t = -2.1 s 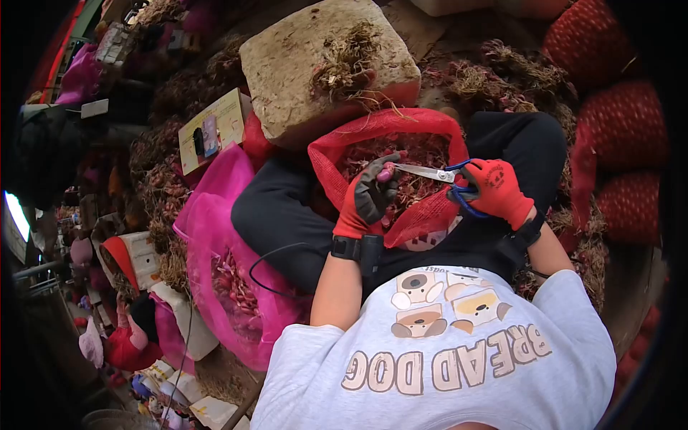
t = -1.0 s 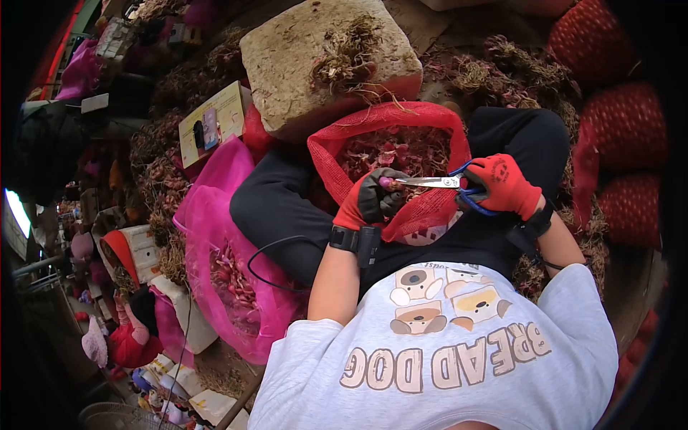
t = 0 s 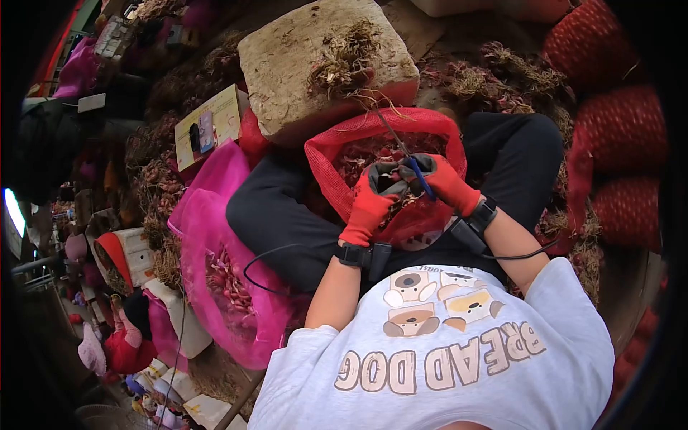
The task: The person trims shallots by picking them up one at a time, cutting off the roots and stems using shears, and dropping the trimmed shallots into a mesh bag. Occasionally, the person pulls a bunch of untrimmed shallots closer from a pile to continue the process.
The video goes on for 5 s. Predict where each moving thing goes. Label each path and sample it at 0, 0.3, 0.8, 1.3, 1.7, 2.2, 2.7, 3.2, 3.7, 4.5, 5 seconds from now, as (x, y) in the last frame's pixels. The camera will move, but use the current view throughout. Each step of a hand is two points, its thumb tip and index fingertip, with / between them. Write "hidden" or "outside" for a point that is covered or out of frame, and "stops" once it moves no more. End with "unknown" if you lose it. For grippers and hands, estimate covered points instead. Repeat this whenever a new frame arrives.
blue-handled shears: (410, 159) (426, 153) (426, 151) (425, 154) (410, 158) (415, 152) (414, 152) (426, 151) (429, 143) (420, 147) (413, 151)
small purple shallot: (394, 174) (399, 161) (398, 166) (396, 169) (405, 177) (402, 174) (405, 174) (406, 171) (412, 178) (398, 164) (396, 172)
left hand: (398, 187)/(394, 168) (392, 173)/(391, 159) (394, 174)/(400, 161) (394, 178)/(399, 165) (403, 185)/(408, 171) (398, 182)/(402, 162) (403, 179)/(407, 175) (388, 167)/(400, 162) (399, 182)/(407, 173) (394, 174)/(398, 162) (396, 182)/(399, 172)
right hand: (405, 177)/(399, 168) (412, 164)/(409, 153) (417, 169)/(412, 166) (414, 171)/(408, 157) (412, 169)/(412, 156) (414, 169)/(412, 159) (414, 174)/(410, 158) (416, 166)/(411, 157) (419, 160)/(413, 153) (411, 159)/(408, 159) (404, 164)/(401, 162)

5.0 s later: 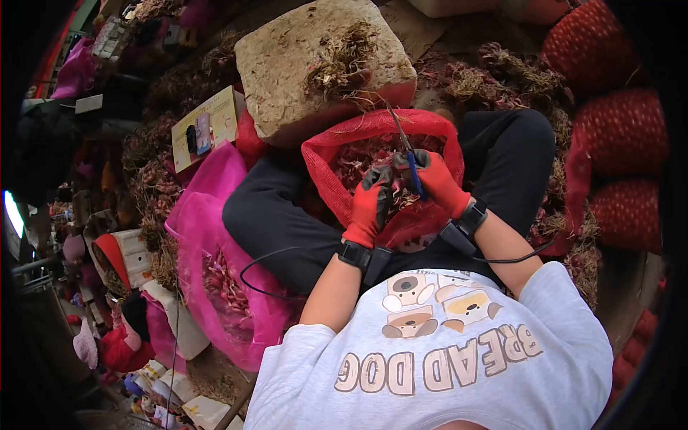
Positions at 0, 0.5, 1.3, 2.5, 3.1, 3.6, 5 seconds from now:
blue-handled shears: (410, 154) (406, 159) (401, 155) (412, 153) (400, 160) (404, 149) (409, 172)
small purple shallot: (392, 175) (396, 185) (393, 182) (383, 169) (385, 172) (385, 179) (358, 165)
left hand: (393, 185)/(396, 175) (396, 183)/(399, 181) (396, 188)/(399, 178) (368, 173)/(375, 162) (380, 176)/(381, 166) (378, 174)/(384, 164) (369, 168)/(362, 155)
right hand: (400, 167)/(398, 165) (402, 177)/(398, 176) (399, 174)/(401, 171) (405, 167)/(401, 157) (400, 182)/(396, 173) (403, 170)/(401, 156) (412, 186)/(422, 177)

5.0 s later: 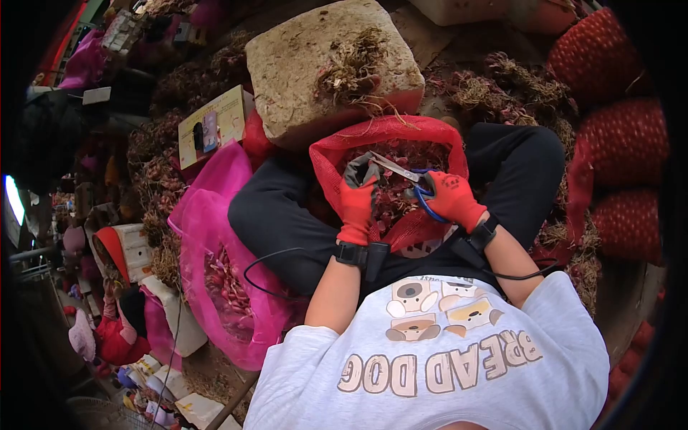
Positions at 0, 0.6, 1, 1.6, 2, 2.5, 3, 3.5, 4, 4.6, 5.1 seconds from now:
small purple shallot: (365, 169) (366, 170) (245, 207) hidden hidden hidden hidden hidden hidden hidden hidden
round pink shallot: hidden hidden hidden hidden (398, 189) (399, 184) (369, 179) (361, 178) (352, 174) (353, 172) (313, 193)
left hand: (376, 172)/(370, 159) (377, 173)/(365, 157) (245, 216)/(236, 200) (363, 176)/(371, 158) (385, 189)/(389, 172) (389, 191)/(394, 178) (379, 191)/(364, 167) (374, 193)/(357, 166) (363, 179)/(336, 158) (360, 178)/(341, 158) (322, 198)/(304, 181)
right hand: (418, 191)/(427, 183) (417, 194)/(428, 184) (418, 184)/(425, 178) (398, 205)/(393, 191) (411, 185)/(406, 183) (411, 187)/(407, 181) (410, 190)/(417, 179) (410, 202)/(420, 184) (410, 201)/(419, 183) (409, 198)/(418, 184) (412, 211)/(415, 198)

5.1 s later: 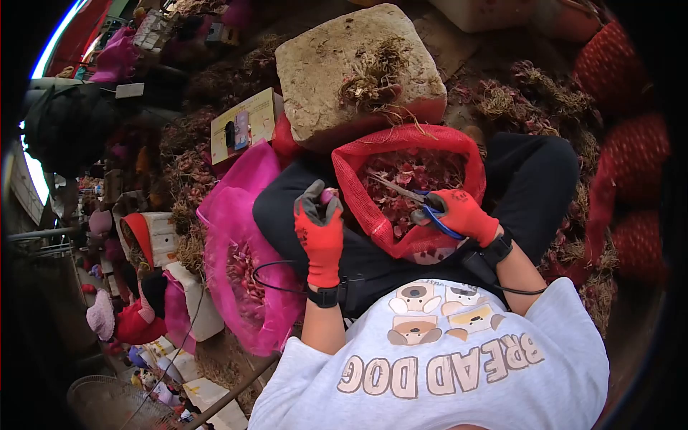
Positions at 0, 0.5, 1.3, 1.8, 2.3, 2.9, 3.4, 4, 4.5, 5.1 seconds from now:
blue-handled shears: (421, 199) (435, 167) (456, 141) (373, 55) (402, 70) (393, 94) (402, 77) (395, 97) (375, 80) (426, 151)
bunch of untrimmed shallots: (375, 75) (375, 75) (390, 56) (368, 62) (387, 68) (380, 75) (382, 55) (378, 73) stops
shallot with dry roots: hidden hidden hidden hidden hidden hidden hidden (335, 86) (329, 89) (401, 171)
left hand: (336, 201)/(320, 185) (287, 195)/(270, 177) (384, 86)/(373, 59) (369, 109)/(351, 74) (383, 98)/(377, 69) (380, 114)/(376, 106) (345, 57)/(348, 59) (343, 92)/(334, 79) (331, 91)/(326, 84) (402, 179)/(404, 165)
right hand: (420, 219)/(426, 207) (440, 185)/(450, 174) (454, 157)/(461, 151) (372, 77)/(377, 67) (395, 80)/(394, 87) (390, 102)/(384, 114) (399, 82)/(406, 97) (396, 104)/(400, 122) (373, 88)/(394, 90) (419, 168)/(415, 166)

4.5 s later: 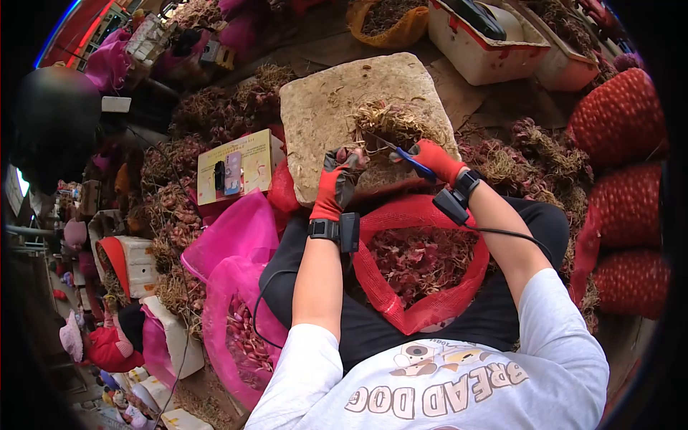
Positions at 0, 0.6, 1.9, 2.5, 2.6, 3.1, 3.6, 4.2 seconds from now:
blue-handled shears: (398, 150) (450, 242) (444, 276) (457, 253) (458, 255) (458, 248) (459, 250) (479, 230)
shallot with dry roots: (348, 156) (422, 259) (405, 256) (431, 265) (432, 268) (433, 266) (441, 263) (410, 260)
left hand: (350, 159)/(345, 150) (422, 265)/(424, 251) (401, 259)/(402, 250) (423, 270)/(419, 254) (424, 268)/(426, 254) (429, 271)/(434, 259) (438, 284)/(432, 254) (426, 268)/(410, 250)
right hand: (397, 162)/(414, 161) (443, 260)/(436, 255) (446, 284)/(450, 283) (446, 270)/(442, 266) (446, 273)/(441, 267) (449, 261)/(440, 255) (449, 262)/(449, 250) (465, 245)/(468, 232)

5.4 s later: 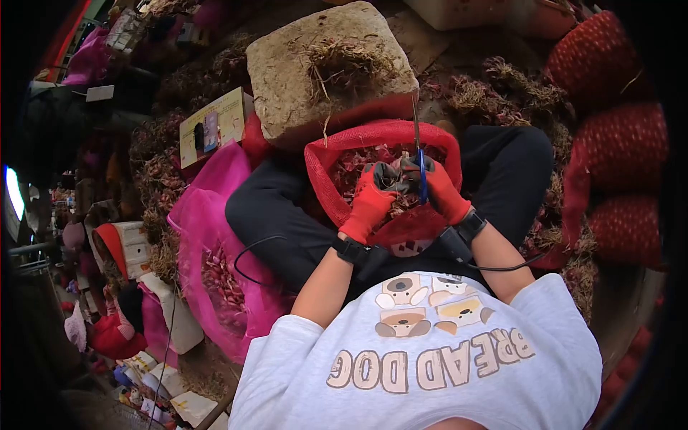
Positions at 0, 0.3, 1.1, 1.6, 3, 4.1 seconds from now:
blue-handled shears: (420, 154) (418, 147) (414, 157) (418, 149) (426, 184) (418, 185)
shallot with dry roots: (397, 172) (394, 168) (385, 172) (392, 176) (371, 165) (368, 160)
left hand: (398, 186)/(392, 172) (381, 179)/(381, 177) (388, 182)/(383, 161) (384, 176)/(396, 168) (360, 163)/(366, 159) (356, 164)/(362, 156)
right hand: (413, 166)/(404, 162) (409, 168)/(397, 166) (404, 180)/(403, 166) (411, 169)/(405, 164) (427, 204)/(432, 194) (421, 207)/(434, 197)

